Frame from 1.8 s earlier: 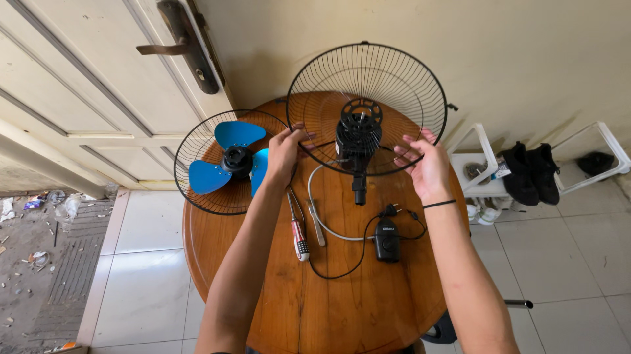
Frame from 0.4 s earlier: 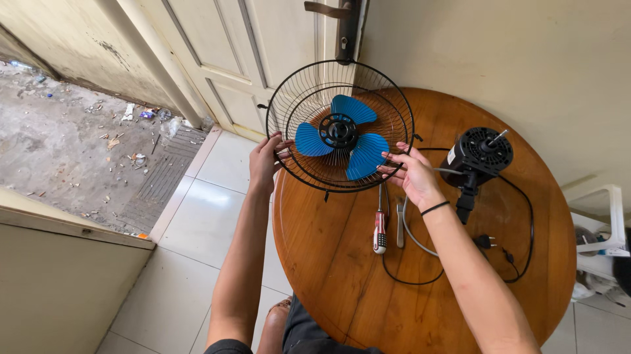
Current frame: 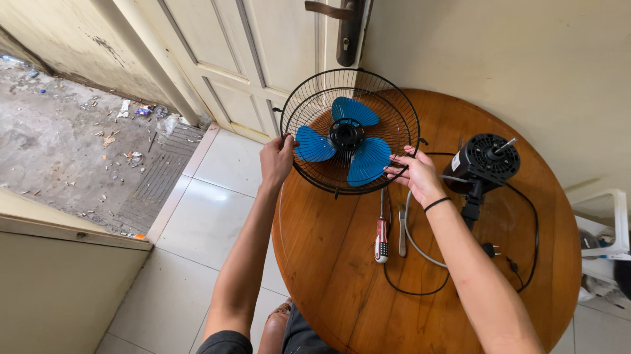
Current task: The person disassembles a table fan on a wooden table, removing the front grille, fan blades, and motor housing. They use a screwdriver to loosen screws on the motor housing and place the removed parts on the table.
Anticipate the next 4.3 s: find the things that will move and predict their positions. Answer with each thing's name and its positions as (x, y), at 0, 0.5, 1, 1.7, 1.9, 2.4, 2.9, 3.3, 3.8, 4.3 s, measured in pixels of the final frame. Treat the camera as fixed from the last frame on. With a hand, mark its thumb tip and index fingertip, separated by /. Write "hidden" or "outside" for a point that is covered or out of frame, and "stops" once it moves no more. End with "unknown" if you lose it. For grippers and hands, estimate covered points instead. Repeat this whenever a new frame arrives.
black fan motor: (483, 164) (483, 164) (483, 164) (483, 164) (483, 164) (483, 164) (483, 164) (483, 164) (480, 177) (478, 196)
left hand: (290, 136)/(292, 137) (292, 136)/(288, 137) (291, 135)/(277, 130) (292, 129)/(268, 121) (294, 128)/(266, 112) (363, 139)/(352, 115) (462, 187)/(460, 159) (462, 206)/(451, 178) (458, 217)/(451, 204) (452, 215)/(441, 203)
right hand: (403, 157)/(404, 147) (401, 154)/(404, 148) (399, 153)/(413, 144) (406, 150)/(420, 146) (405, 149)/(422, 144) (412, 154)/(429, 143) (478, 187)/(480, 186) (467, 196)/(473, 197) (462, 216)/(466, 218) (474, 232)/(493, 225)

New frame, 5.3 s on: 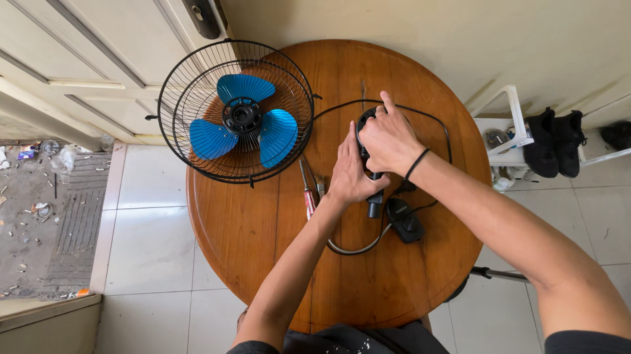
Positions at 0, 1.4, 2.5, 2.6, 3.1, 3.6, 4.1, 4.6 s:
black fan motor: (375, 143) (377, 144) (379, 141) (379, 140) (379, 141) (377, 142) (382, 137) (387, 131)
left hand: (387, 177)/(348, 123) (385, 177)/(354, 124) (384, 177)/(361, 127) (384, 176)/(361, 127) (385, 177)/(359, 128) (386, 177)/(363, 125) (389, 171)/(351, 108) (392, 159)/(358, 103)
right hand: (381, 153)/(385, 143) (376, 154)/(375, 140) (374, 153)/(369, 131) (375, 153)/(371, 132) (378, 152)/(375, 138) (366, 162)/(361, 121) (392, 83)/(392, 94) (373, 94)/(372, 102)

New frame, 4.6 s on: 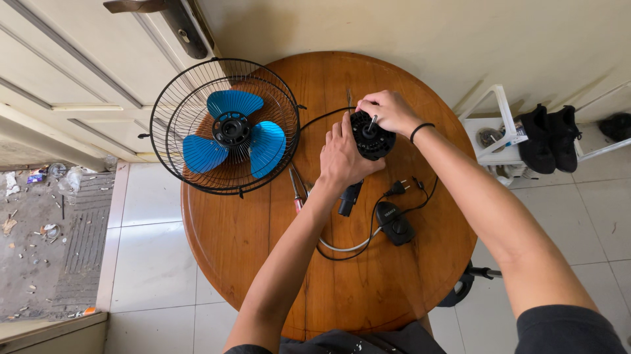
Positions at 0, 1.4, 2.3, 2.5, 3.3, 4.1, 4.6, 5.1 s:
black fan motor: (372, 137) (370, 146) (368, 150) (368, 150) (368, 150) (368, 150) (375, 144) (377, 145)
red and white screwdriver: (280, 216) (280, 216) (280, 216) (283, 234) (267, 250) (402, 145) (434, 98) (415, 98)
left hand: (380, 164)/(343, 112) (364, 178)/(334, 130) (315, 197)/(301, 185) (302, 210)/(294, 206) (295, 218)/(282, 226) (378, 119)/(383, 124) (381, 168)/(357, 120) (388, 170)/(357, 119)
right hand: (359, 102)/(359, 109) (377, 111)/(388, 120) (348, 207)/(348, 203) (329, 221)/(315, 206) (325, 218)/(328, 214) (412, 129)/(430, 96) (449, 74)/(450, 77) (421, 82)/(430, 87)

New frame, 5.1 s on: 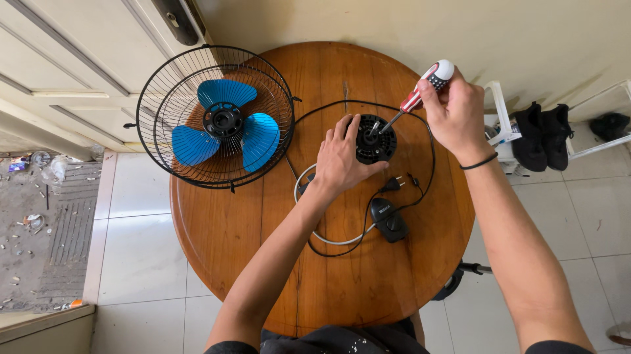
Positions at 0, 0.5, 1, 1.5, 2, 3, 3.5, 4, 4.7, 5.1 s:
black fan motor: (373, 141) (373, 141) (372, 141) (373, 140) (373, 141) (373, 143) (374, 143) (373, 143) (354, 174) (328, 197)
red and white screwdriver: (417, 95) (413, 93) (400, 91) (399, 92) (403, 95) (402, 98) (401, 100) (405, 95) (392, 140) (359, 172)
left hand: (383, 166)/(353, 114) (383, 168)/(354, 115) (384, 167)/(353, 113) (384, 167)/(353, 114) (384, 167)/(354, 115) (387, 168)/(354, 116) (387, 171)/(355, 118) (387, 170)/(355, 117) (361, 204)/(339, 143) (334, 229)/(314, 168)
right hand: (420, 78)/(429, 83) (412, 79)/(422, 81) (407, 73)/(403, 50) (416, 64)/(405, 44) (401, 72)/(425, 52) (398, 66)/(414, 53) (400, 73)/(410, 58) (408, 69)/(411, 54) (381, 124)/(421, 118) (340, 163)/(378, 148)

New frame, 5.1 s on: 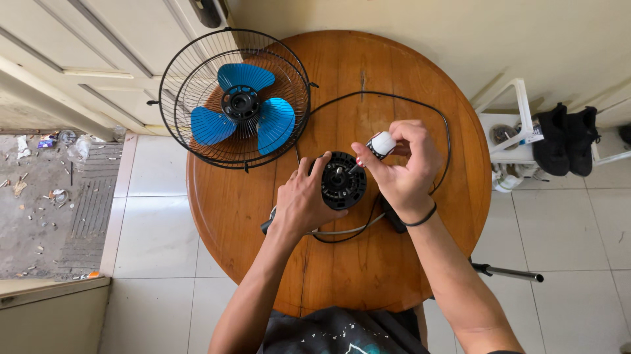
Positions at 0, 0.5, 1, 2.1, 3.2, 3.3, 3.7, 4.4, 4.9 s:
black fan motor: (339, 182) (328, 195) stops
red and white screwdriver: (371, 153) (350, 172) (355, 167) (342, 162) (352, 161) (355, 160) (346, 160) (346, 166) (344, 167)
left hand: (343, 214)/(327, 153) (328, 231)/(317, 165) (354, 214)/(321, 160) stops
right hand: (353, 145)/(391, 131) (342, 169)/(366, 149) (345, 149)/(366, 137) (344, 150)/(355, 125) (340, 144)/(361, 127) (345, 140)/(364, 125) (344, 153)/(353, 130) (333, 151)/(350, 139) (349, 153)/(347, 136)

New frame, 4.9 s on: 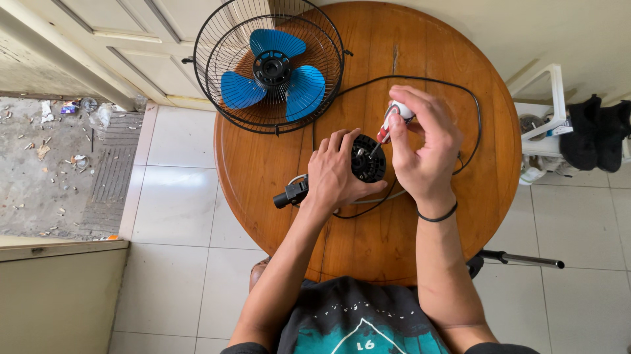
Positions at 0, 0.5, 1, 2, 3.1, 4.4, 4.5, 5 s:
black fan motor: (362, 161) (362, 162) (362, 162) (361, 163) (361, 162) (368, 150) (364, 152) (361, 153)
red and white screwdriver: (388, 126) (395, 129) (393, 125) (393, 128) (386, 121) (399, 110) (398, 110) (406, 113)
left hand: (380, 185)/(355, 129) (381, 185)/(354, 131) (382, 186)/(355, 131) (382, 186)/(354, 130) (382, 186)/(356, 130) (386, 176)/(357, 114) (373, 184)/(345, 120) (360, 186)/(335, 131)
right hand: (395, 112)/(395, 93) (390, 108)/(413, 86) (386, 112)/(404, 99) (382, 111)/(404, 97) (392, 110)/(397, 84) (396, 91)/(419, 76) (401, 98)/(417, 82) (404, 98)/(427, 80)

